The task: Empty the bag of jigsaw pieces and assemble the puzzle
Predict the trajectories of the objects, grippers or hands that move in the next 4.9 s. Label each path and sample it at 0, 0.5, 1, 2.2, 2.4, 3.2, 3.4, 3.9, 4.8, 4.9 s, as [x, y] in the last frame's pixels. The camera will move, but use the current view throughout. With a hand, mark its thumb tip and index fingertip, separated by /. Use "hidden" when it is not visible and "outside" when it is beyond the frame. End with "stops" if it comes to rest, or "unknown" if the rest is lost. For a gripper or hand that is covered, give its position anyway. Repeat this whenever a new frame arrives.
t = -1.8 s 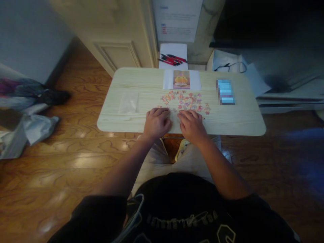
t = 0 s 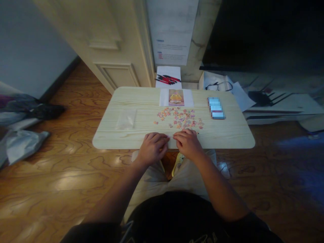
purple jigsaw edge strip: hidden hidden [174, 138] hidden hidden hidden hidden [181, 136] [180, 137] [183, 136]
small pink jigsaw piece: hidden hidden hidden hidden hidden hidden [197, 114] [187, 135] [192, 137] [189, 138]
left hand: [166, 145]/[170, 140] [166, 146]/[171, 140] [166, 144]/[170, 138] [182, 143]/[185, 137] [185, 135]/[187, 125] [189, 149]/[192, 142] [185, 149]/[187, 141] [181, 148]/[182, 137] [177, 148]/[178, 139] [176, 146]/[178, 136]
right hand: [177, 141]/[172, 139] [173, 140]/[175, 138] [192, 129]/[189, 126] [194, 120]/[190, 119] [196, 110]/[193, 107] [198, 114]/[194, 112] [198, 113]/[197, 112] [188, 135]/[186, 134] [192, 137]/[191, 136] [191, 139]/[190, 138]

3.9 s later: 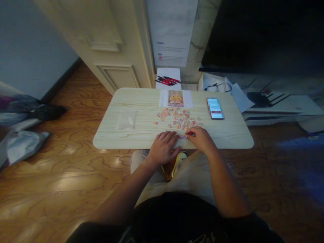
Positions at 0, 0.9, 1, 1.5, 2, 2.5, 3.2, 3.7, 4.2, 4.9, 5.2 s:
left hand: [180, 148]/[181, 137] [176, 148]/[178, 139] [176, 146]/[177, 136] [179, 146]/[180, 138] [182, 150]/[183, 139] [183, 148]/[182, 135] [183, 147]/[182, 134] [183, 147]/[181, 134] [180, 140]/[178, 126] [174, 133]/[176, 126] [175, 138]/[174, 134]
right hand: [187, 135]/[185, 134] [191, 137]/[190, 136] [191, 139]/[190, 138] [198, 133]/[192, 130] [204, 135]/[197, 130] [193, 132]/[190, 126] [200, 130]/[197, 123] [189, 124]/[185, 116] [185, 125]/[183, 117] [189, 125]/[186, 116] [184, 136]/[182, 133]

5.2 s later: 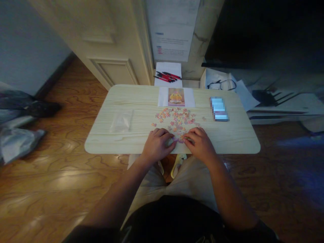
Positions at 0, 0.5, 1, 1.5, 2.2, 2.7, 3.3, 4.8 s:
left hand: [175, 142]/[174, 137] [172, 139]/[173, 137] [173, 145]/[177, 141] [167, 141]/[169, 138] [173, 155]/[183, 145] [172, 152]/[178, 145] [172, 151]/[177, 145] [166, 153]/[174, 145]
right hand: [185, 140]/[183, 137] [186, 144]/[182, 141] [188, 146]/[183, 143] [181, 141]/[180, 138] [189, 139]/[187, 138] [186, 142]/[184, 142] [196, 142]/[195, 140] [178, 139]/[177, 140]

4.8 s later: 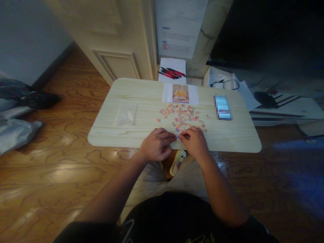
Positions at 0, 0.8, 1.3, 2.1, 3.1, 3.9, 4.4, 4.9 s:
purple jigsaw edge strip: [177, 137] [178, 137] [180, 136] [178, 136] [189, 136] [181, 137] stops
left hand: [170, 148]/[178, 140] [169, 149]/[179, 140] [172, 152]/[182, 138] [171, 151]/[180, 138] [181, 152]/[188, 139] [174, 149]/[180, 140] [174, 151]/[182, 139] [174, 151]/[182, 139]
right hand: [181, 135]/[181, 136] [193, 135]/[190, 133] [192, 137]/[190, 135] [179, 129]/[179, 131] [196, 133]/[193, 131] [187, 138]/[185, 136] [186, 137]/[185, 136] [184, 137]/[183, 135]

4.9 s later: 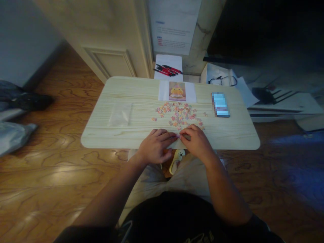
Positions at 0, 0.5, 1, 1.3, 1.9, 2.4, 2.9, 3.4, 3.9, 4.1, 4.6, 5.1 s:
small purple jigsaw piece: hidden hidden hidden hidden hidden hidden [194, 138] [191, 135] [193, 139] [190, 138] [188, 136] [190, 134]
left hand: [171, 151]/[179, 139] [171, 151]/[178, 139] [174, 152]/[182, 138] [176, 153]/[182, 138] [175, 151]/[180, 138] [174, 151]/[180, 138] [173, 149]/[176, 140] [170, 143]/[173, 134] [172, 148]/[176, 141] [173, 154]/[183, 141] [173, 155]/[183, 141] [170, 150]/[178, 138]
right hand: [181, 136]/[180, 134] [185, 133]/[183, 133] [192, 134]/[190, 131] [190, 134]/[188, 132] [186, 132]/[180, 132] [184, 135]/[182, 134] [196, 136]/[194, 134] [193, 137]/[190, 135] [195, 141]/[195, 139] [193, 138]/[191, 138] [190, 136]/[188, 136] [191, 134]/[191, 134]

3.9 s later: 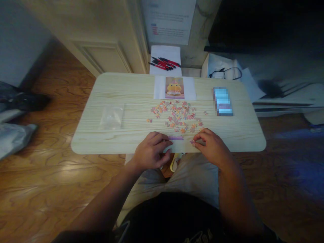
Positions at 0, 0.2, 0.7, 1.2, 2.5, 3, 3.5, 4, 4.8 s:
small purple jigsaw piece: [193, 142] [189, 140] [187, 138] [189, 137] [186, 139] hidden hidden hidden hidden
left hand: [169, 152]/[174, 145] [171, 158]/[181, 145] [170, 159]/[181, 145] [167, 156]/[175, 143] [165, 141]/[165, 139] [165, 139]/[165, 134] [175, 137]/[178, 129] [171, 142]/[170, 138] [169, 141]/[171, 137]
right hand: [195, 143]/[195, 142] [192, 141]/[191, 141] [189, 138]/[187, 138] [190, 136]/[190, 137] [189, 138]/[189, 140] [190, 133]/[191, 135] [184, 124]/[180, 122] [188, 131]/[187, 130] [197, 128]/[192, 126]

